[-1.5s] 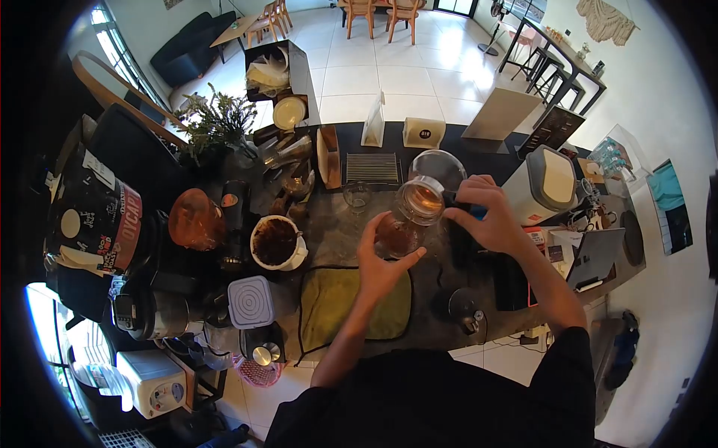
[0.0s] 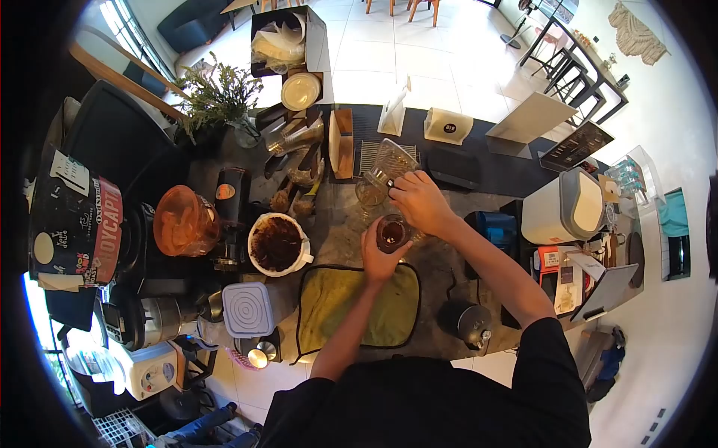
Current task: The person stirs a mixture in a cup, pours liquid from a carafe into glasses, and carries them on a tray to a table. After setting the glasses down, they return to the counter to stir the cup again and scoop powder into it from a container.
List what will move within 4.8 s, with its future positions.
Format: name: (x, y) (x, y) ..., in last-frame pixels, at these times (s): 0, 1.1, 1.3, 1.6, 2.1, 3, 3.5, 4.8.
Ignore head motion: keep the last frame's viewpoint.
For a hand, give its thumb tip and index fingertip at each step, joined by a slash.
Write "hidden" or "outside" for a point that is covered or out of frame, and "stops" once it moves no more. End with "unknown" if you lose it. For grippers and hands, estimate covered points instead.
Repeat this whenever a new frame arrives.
glass carafe with black handle: (389, 168) (410, 157) (433, 165) (456, 186) (432, 261) (349, 306) (347, 305) hidden
glass with a little amber coffee: (370, 193) (370, 193) (370, 193) (369, 196) (358, 214) stops
white coffee dripper with grounds: (278, 244) (278, 244) (278, 244) (278, 244) (278, 244) (278, 244) (279, 245) (352, 312)
left hand: (409, 243)/(381, 216) (400, 240)/(374, 222) (375, 224)/(348, 204) (378, 207)/(354, 181) (370, 224)/(343, 207) (333, 327)/(323, 307) (341, 325)/(326, 298) (303, 334)/(306, 313)
right hand: (394, 204)/(396, 199) (411, 203)/(414, 194) (442, 198)/(446, 193) (476, 214)/(473, 215) (459, 291)/(454, 291) (372, 318)/(368, 318) (310, 257)/(308, 246) (377, 323)/(371, 316)

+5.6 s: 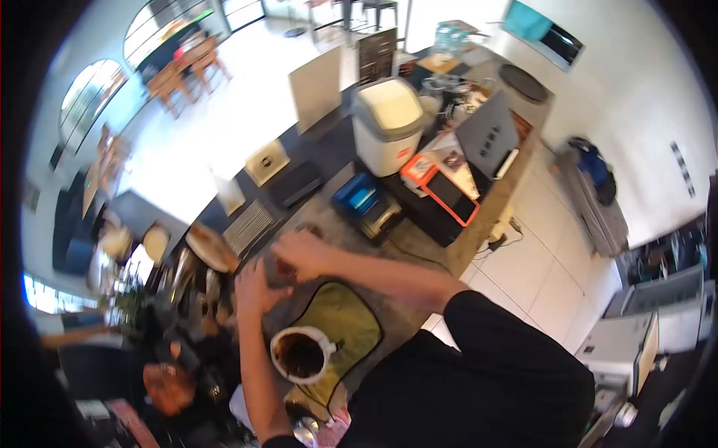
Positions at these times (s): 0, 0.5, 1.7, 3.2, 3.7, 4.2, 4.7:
glass of dark coffee: (284, 269) (285, 265) (420, 322) (565, 120) (543, 90) (519, 71) (514, 70)
glass of dark coffee: (310, 234) (302, 236) (509, 319) (589, 148) (558, 95) (530, 70) (523, 68)
left hand: (288, 291)/(260, 256) (294, 282)/(270, 250) (434, 338)/(411, 295) (571, 130)/(560, 112) (550, 97)/(536, 85) (525, 77)/(514, 67) (520, 76)/(507, 66)
right hand: (299, 281)/(275, 248) (310, 251)/(292, 227) (491, 339)/(525, 287) (584, 155)/(592, 138) (554, 101)/(558, 86) (526, 76)/(529, 63) (521, 75)/(522, 61)

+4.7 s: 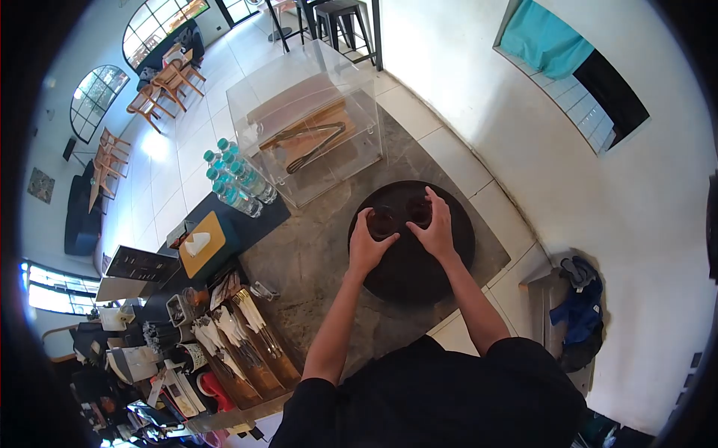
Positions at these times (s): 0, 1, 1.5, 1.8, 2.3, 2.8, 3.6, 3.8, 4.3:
glass with a little amber coffee: hidden hidden hidden hidden hidden (136, 377) (129, 428) outside outside
left hand: (396, 236)/(370, 207) (297, 433)/(299, 428) outside outside outside (180, 439)/(182, 435) outside outside outside
right hand: (410, 225)/(428, 187) (290, 422)/(295, 419) outside outside (130, 422)/(131, 422) (141, 383)/(128, 369) (135, 431)/(117, 418) outside outside

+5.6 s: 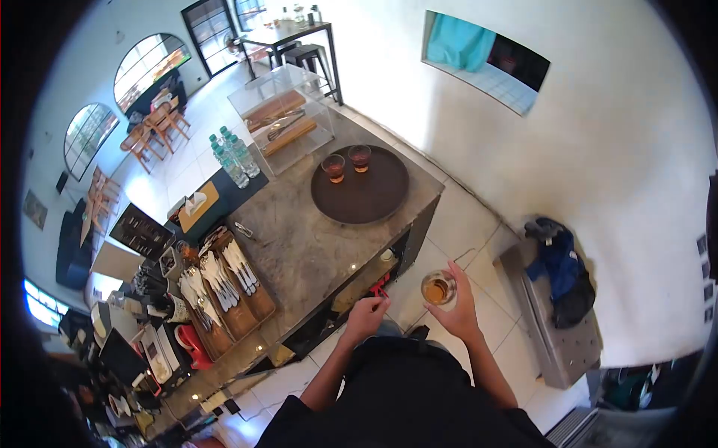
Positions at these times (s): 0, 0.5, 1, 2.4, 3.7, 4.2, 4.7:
glass of dark coffee: (334, 169) (334, 169) (334, 169) (380, 147) (376, 82) (328, 60) (282, 52)
glass of dark coffee: (360, 159) (360, 159) (360, 159) (407, 142) (396, 77) (346, 54) (296, 45)
glass with a little amber coffee: (439, 289) (389, 187) (366, 176) (413, 168) (404, 89) (352, 63) (304, 51)
round dark serving tray: (359, 184) (359, 184) (359, 184) (403, 167) (396, 95) (346, 69) (299, 57)
left hand: (392, 304)/(381, 313) (335, 224)/(330, 231) (333, 221)/(322, 221) (358, 173)/(352, 177) (363, 93)/(360, 98) (315, 69)/(314, 74) (274, 60)/(274, 64)
right hand: (427, 305)/(451, 260) (386, 204)/(392, 179) (366, 190)/(366, 166) (442, 155)/(441, 151) (423, 85)/(423, 83) (371, 58)/(370, 58) (318, 45)/(317, 45)

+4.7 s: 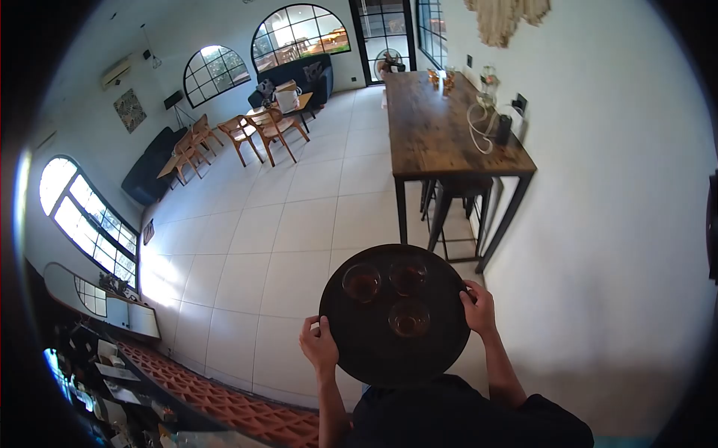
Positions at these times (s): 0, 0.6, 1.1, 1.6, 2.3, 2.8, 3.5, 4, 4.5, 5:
glass of dark coffee: (362, 282) (346, 155) (387, 118) (423, 110) (435, 106) (436, 106) (430, 89) stops
glass of dark coffee: (408, 277) (375, 154) (407, 123) (434, 121) (443, 119) (444, 116) (457, 98) stops
glass with a little amber coffee: (408, 319) (367, 181) (391, 134) (411, 122) (419, 113) (419, 113) (419, 113) (419, 113) (417, 110) (431, 93)
round dark serving tray: (395, 316) (360, 184) (387, 140) (413, 129) (424, 122) stops
left hand: (322, 317)/(321, 321) (311, 168)/(310, 173) (358, 117)/(356, 120) (399, 104)/(399, 106) (416, 100)/(417, 99) (424, 104)/(436, 93) (429, 88)/(433, 82) (429, 89)/(431, 83) (414, 97)/(416, 95) (409, 101)/(411, 100)
right hand: (462, 292)/(463, 282) (413, 179)/(418, 174) (425, 145)/(430, 144) (435, 141)/(443, 142) (438, 132)/(444, 135) (433, 97)/(449, 99) (445, 89)/(458, 82) (451, 90)/(460, 86) (408, 94)/(427, 91) (421, 84)/(436, 76)

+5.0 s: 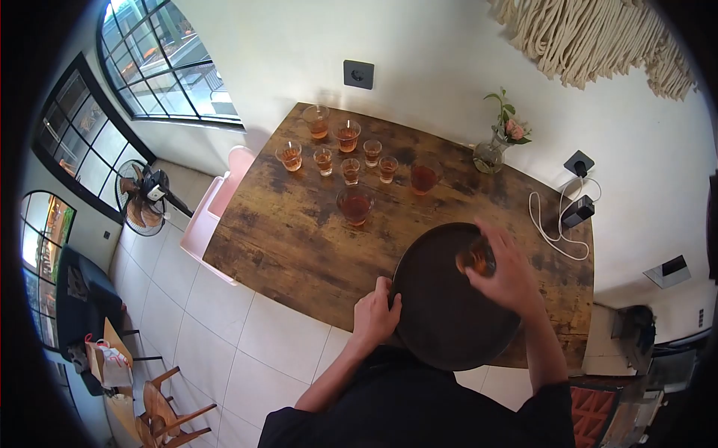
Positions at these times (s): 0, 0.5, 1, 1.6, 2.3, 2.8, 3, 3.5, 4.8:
glass with a little amber coffee: (476, 259) (400, 207) (402, 226) (402, 226) hidden hidden hidden hidden hidden
round dark serving tray: (457, 296) (446, 315) (444, 336) (462, 387) (547, 434) (590, 416) (607, 390) (642, 359) (621, 418)
left hand: (399, 295)/(388, 286) (392, 332)/(379, 321) (395, 367)/(385, 359) (407, 434)/(398, 427) (541, 435)/(539, 424) (595, 402)/(587, 397) (606, 377)/(599, 371) (649, 350)/(646, 346) (655, 375)/(654, 374)
right hand: (472, 274)/(479, 222) (395, 220)/(396, 182) (449, 249)/(454, 224) (523, 372)/(524, 356) (559, 446)/(557, 439) (577, 441)/(574, 436) (592, 417)/(590, 414) (628, 378)/(628, 378) (621, 404)/(619, 406)

